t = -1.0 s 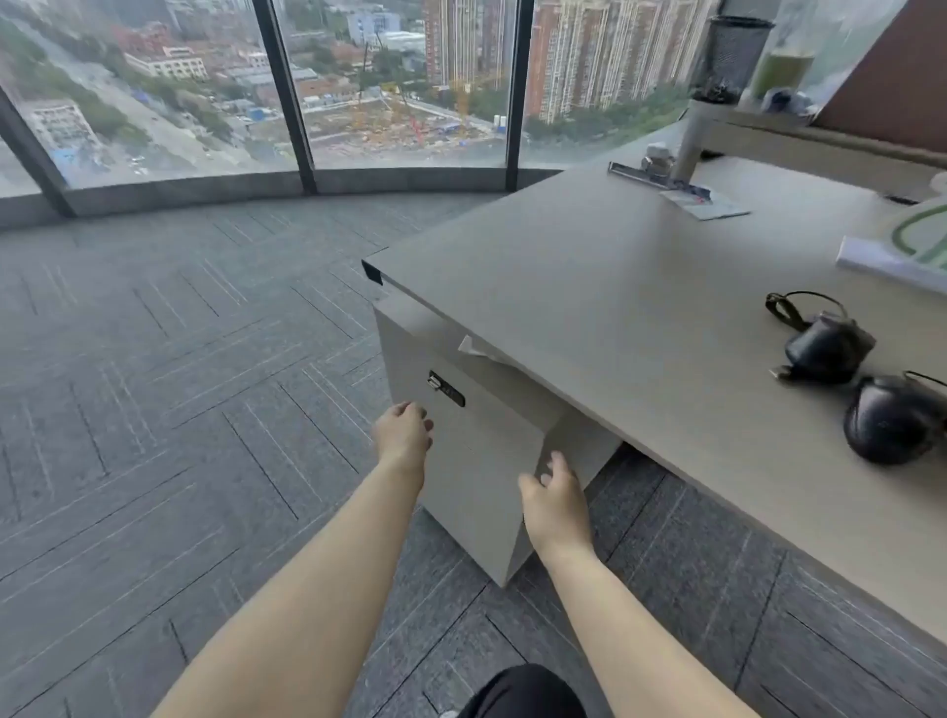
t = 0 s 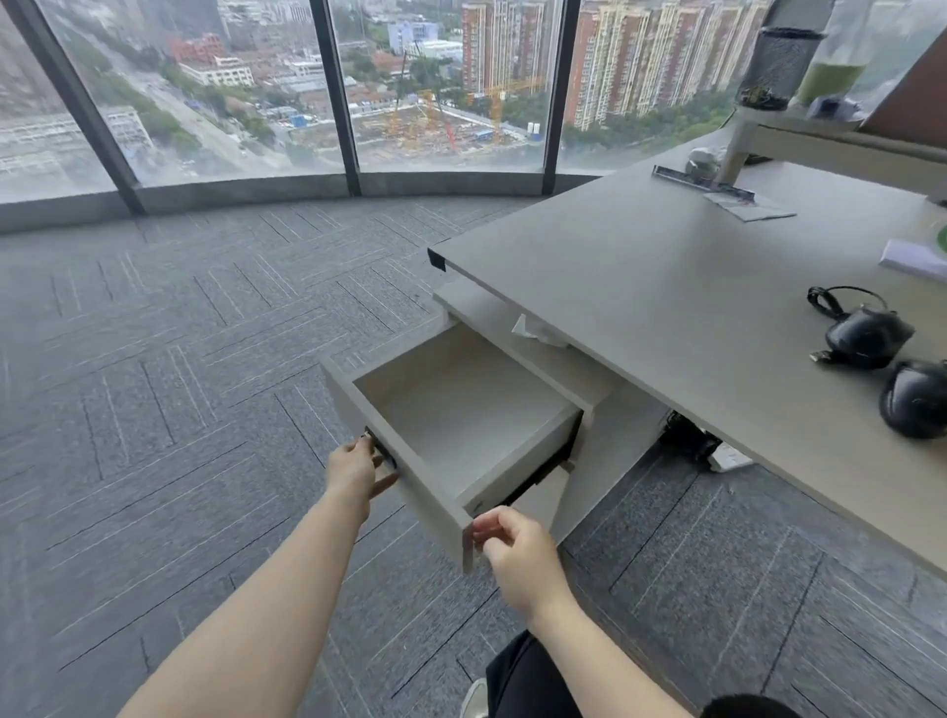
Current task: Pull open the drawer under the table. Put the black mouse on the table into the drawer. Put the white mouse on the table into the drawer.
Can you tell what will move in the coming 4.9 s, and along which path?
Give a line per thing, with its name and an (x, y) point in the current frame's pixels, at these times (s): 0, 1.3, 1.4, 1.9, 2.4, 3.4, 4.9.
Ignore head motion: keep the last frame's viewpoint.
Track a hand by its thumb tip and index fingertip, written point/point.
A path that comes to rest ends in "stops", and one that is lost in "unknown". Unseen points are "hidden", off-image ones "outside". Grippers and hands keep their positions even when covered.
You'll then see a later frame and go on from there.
light gray drawer: (451, 429) (433, 418) stops
black wired mouse: (869, 336) (869, 336) (878, 334) (852, 335) (703, 223) (406, 422) hidden
black wired mouse: (917, 398) (917, 398) (926, 396) (940, 407) (869, 329) (475, 417) hidden
left hand: (369, 440)/(378, 443) (866, 344)/(867, 308) (887, 349)/(894, 305) (880, 355)/(886, 324) (726, 247)/(728, 200) (414, 431)/(408, 409) outside
right hand: (493, 549)/(466, 540) (928, 367)/outside (918, 364)/outside (938, 416)/outside (862, 347)/(901, 298) (469, 420)/(479, 401) outside

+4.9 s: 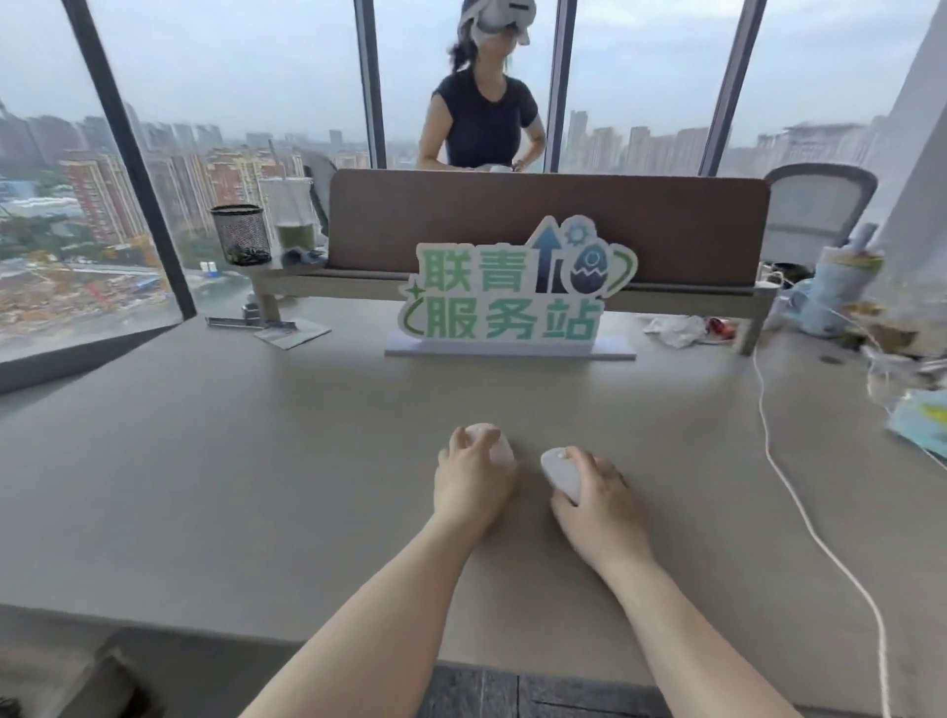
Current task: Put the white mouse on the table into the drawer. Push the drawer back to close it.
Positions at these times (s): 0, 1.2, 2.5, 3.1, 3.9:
light gray drawer: (52, 690) (52, 690) outside outside outside
white wireless mouse: (488, 446) outside outside outside hidden
white wireless mouse: (567, 475) outside outside outside hidden
left hand: (513, 463)/(498, 430) outside outside outside (4, 700)/outside
right hand: (561, 500)/(567, 458) outside outside outside (87, 680)/(133, 667)

